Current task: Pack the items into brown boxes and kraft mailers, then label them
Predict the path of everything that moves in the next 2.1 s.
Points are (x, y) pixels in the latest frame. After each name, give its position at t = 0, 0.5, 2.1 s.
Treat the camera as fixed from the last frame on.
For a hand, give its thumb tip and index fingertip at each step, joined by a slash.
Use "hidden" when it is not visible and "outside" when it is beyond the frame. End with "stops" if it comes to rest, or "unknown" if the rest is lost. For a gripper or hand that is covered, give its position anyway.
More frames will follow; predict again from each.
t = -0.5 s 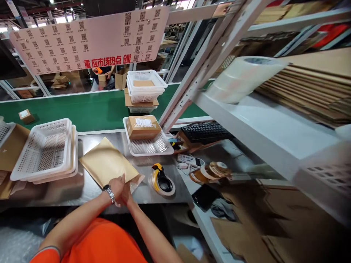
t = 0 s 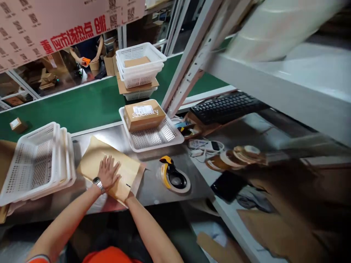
left hand: (120, 177)/(120, 165) (128, 177)/(128, 164) (115, 185)/(124, 163)

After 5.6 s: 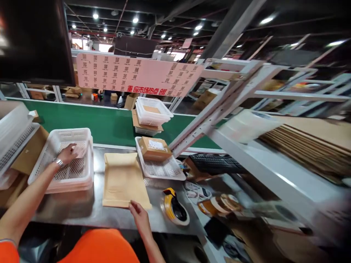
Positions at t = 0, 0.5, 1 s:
white shipping label: (78, 150) (126, 207) (125, 201)
left hand: (77, 156)/(78, 147) (124, 213)/(116, 199) unknown
right hand: (129, 203)/(129, 202) (126, 202)/(127, 210) (139, 215)/(131, 216)

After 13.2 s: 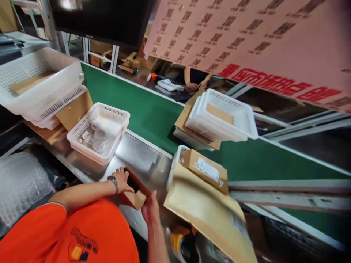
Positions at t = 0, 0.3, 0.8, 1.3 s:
left hand: (133, 192)/(127, 176) (132, 192)/(137, 182) (127, 181)/(124, 165) (128, 175)/(129, 172)
right hand: (150, 188)/(140, 186) (139, 194)/(142, 189) (137, 190)/(141, 186) (168, 226)/(189, 243)

